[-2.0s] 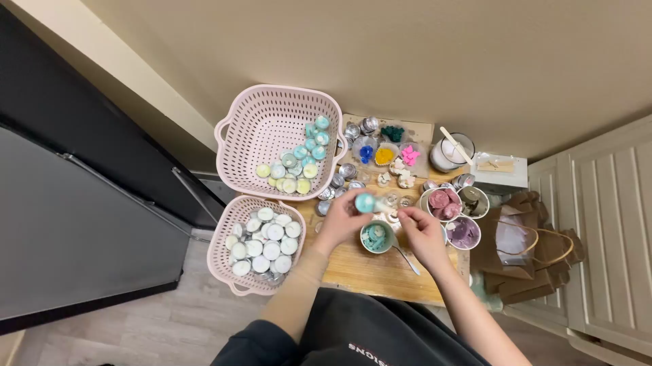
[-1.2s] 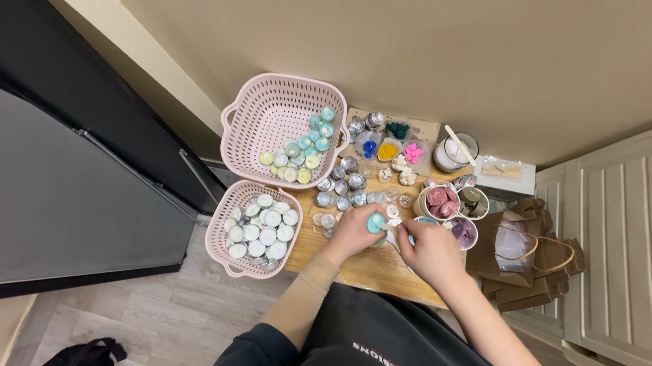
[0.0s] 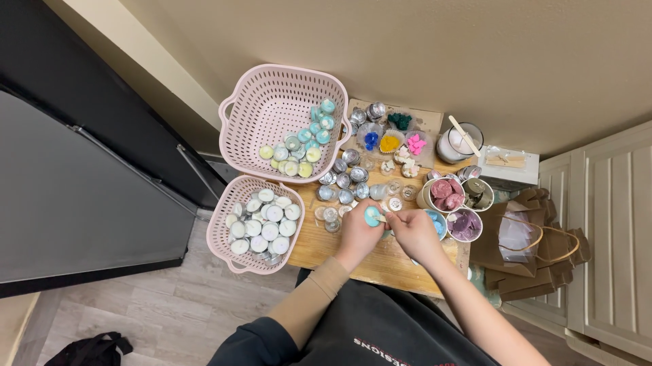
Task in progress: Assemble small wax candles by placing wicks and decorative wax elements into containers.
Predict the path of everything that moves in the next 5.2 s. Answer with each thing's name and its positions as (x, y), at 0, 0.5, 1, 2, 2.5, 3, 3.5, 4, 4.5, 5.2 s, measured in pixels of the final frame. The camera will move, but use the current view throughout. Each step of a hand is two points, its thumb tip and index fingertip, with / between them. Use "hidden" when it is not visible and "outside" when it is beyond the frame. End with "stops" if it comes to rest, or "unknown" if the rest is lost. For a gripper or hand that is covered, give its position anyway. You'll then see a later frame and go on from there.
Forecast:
left hand: (383, 218)/(377, 211) (390, 226)/(385, 216) (384, 215)/(376, 205) (375, 227)/(374, 212) (367, 225)/(373, 213) (359, 213)/(361, 208) (358, 222)/(361, 217) (360, 231)/(362, 216) (351, 232)/(353, 213) (353, 229)/(367, 214)
right hand: (388, 215)/(387, 229) (390, 210)/(392, 227) (388, 215)/(389, 228) (387, 221)/(388, 232) (385, 221)/(385, 236) (387, 226)/(388, 227) (394, 229)/(392, 223) (397, 234)/(393, 227) (395, 232)/(392, 225) (388, 225)/(384, 219)

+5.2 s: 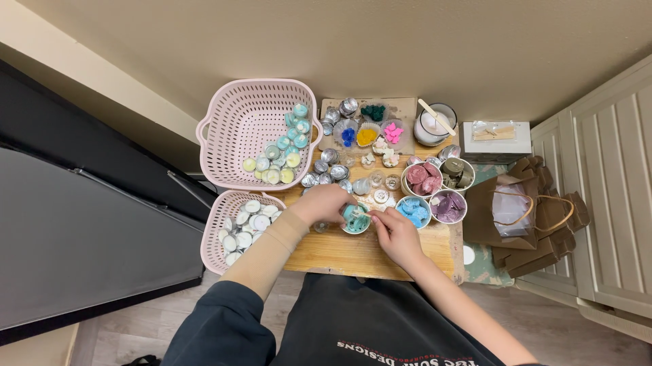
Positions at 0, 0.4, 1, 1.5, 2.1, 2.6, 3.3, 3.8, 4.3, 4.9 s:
left hand: (341, 227)/(354, 210) (341, 219)/(349, 212) (341, 207)/(344, 206) (350, 218)/(355, 204) (359, 224)/(366, 212) (361, 224)/(366, 212) (363, 223)/(364, 212) (366, 214)/(360, 206) (367, 220)/(361, 210) (363, 222)/(359, 215)
right hand: (374, 219)/(370, 213) (366, 220)/(368, 219) (372, 222)/(368, 216) (374, 209)/(374, 209) (369, 211)/(370, 219) (373, 209)/(375, 223) (373, 210)/(372, 225) (373, 212)/(367, 224) (371, 215)/(367, 229) (368, 216)/(363, 223)

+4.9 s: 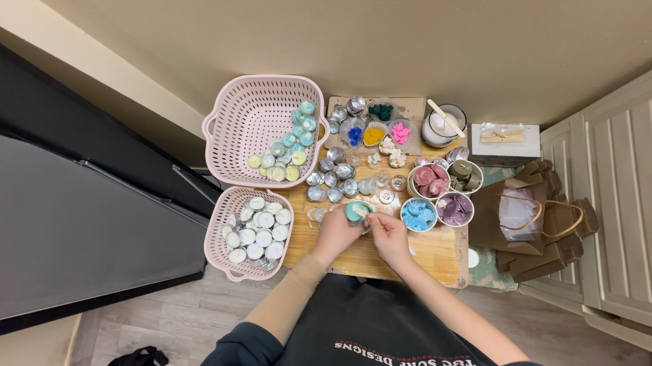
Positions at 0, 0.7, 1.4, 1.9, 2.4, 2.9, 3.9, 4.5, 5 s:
wooden craft stick: (362, 212) (366, 217) (372, 219) (393, 222) (397, 226) (389, 222) (381, 222) stops
teal tealight in clear cup: (354, 211) (355, 216) (349, 214) (351, 217) (348, 216) (319, 214) stops
left hand: (365, 223)/(362, 216) (363, 224)/(360, 208) (360, 222)/(359, 200) (362, 227)/(358, 205) (361, 226)/(352, 204) (328, 215)/(316, 206) (320, 196)/(309, 178) (305, 148)/(295, 129) (307, 155)/(303, 142)
right hand: (370, 217)/(365, 225) (371, 216)/(374, 222) (385, 226)/(383, 220) (401, 227)/(400, 223) (411, 228)/(406, 242) (398, 230)/(395, 244) (391, 226)/(388, 241) (388, 227)/(383, 241) (388, 230)/(382, 243)

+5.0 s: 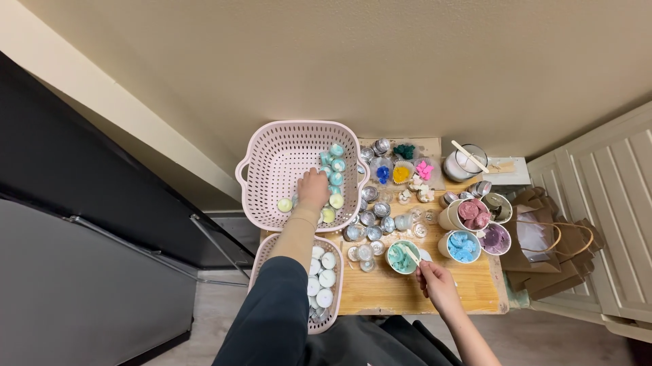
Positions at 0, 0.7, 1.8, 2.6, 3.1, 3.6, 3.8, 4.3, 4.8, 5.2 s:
wooden craft stick: (412, 255) (418, 242) (420, 230) (427, 257) (416, 254) (416, 256) (418, 255) (426, 259) (412, 250) (413, 252)
teal and white tealight in clear cup: hidden (326, 182) (404, 235) (415, 253) (407, 251) (408, 251) (410, 251) (416, 257) (409, 252) (410, 251)
left hand: (328, 192)/(323, 179) (326, 191)/(324, 178) (414, 244)/(406, 222) (428, 254)/(420, 244) (421, 249)/(412, 242) (417, 246)/(409, 241) (420, 249)/(414, 242) (422, 269)/(421, 258) (417, 251)/(412, 243) (416, 246)/(410, 240)
right hand: (423, 262)/(418, 276) (426, 245)/(424, 256) (436, 235)/(428, 251) (437, 255)/(442, 261) (425, 251)/(431, 262) (419, 255)/(426, 265) (421, 256)/(430, 263) (429, 266)/(439, 262) (419, 244)/(423, 263) (419, 249)/(422, 261)

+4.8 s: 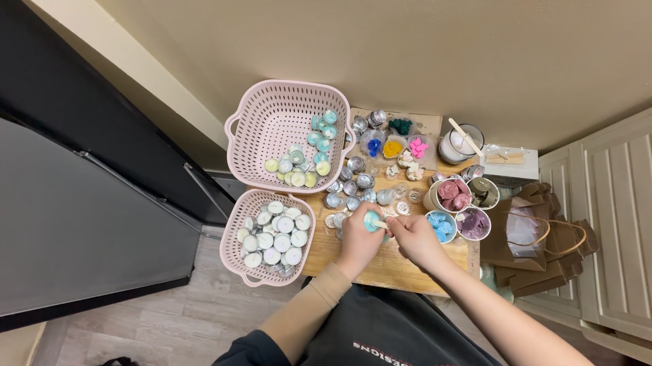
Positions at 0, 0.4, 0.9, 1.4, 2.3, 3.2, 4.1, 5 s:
teal and white tealight in clear cup: (372, 221) (374, 221) (375, 219) (376, 227) (378, 238) (372, 223) (371, 222) (374, 228)
left hand: (384, 224)/(379, 215) (384, 219)/(379, 213) (388, 227)/(385, 214) (388, 240)/(387, 226) (384, 251)/(388, 240) (387, 224)/(380, 215) (380, 223)/(374, 213) (387, 239)/(384, 226)
right hand: (389, 219)/(390, 238) (387, 223)/(389, 235) (388, 217)/(401, 231) (397, 227)/(405, 228) (385, 228)/(396, 237) (382, 218)/(388, 232) (386, 231)/(385, 245) (395, 232)/(402, 238)

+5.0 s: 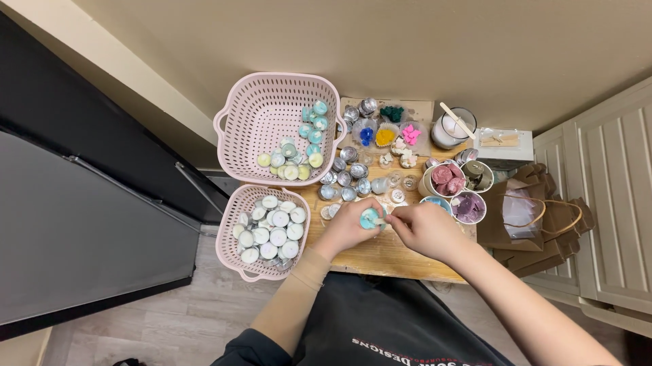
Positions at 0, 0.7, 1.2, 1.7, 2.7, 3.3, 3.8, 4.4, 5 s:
left hand: (382, 227)/(378, 215) (382, 239)/(382, 226) (384, 234)/(382, 221) (379, 229)/(373, 215) (363, 220)/(372, 210) (359, 220)/(373, 214) (364, 210)/(373, 216) (362, 206)/(375, 211) (366, 225)/(371, 205)
right hand: (389, 221)/(397, 226) (382, 224)/(394, 232) (380, 220)/(392, 233) (377, 218)/(379, 231) stops

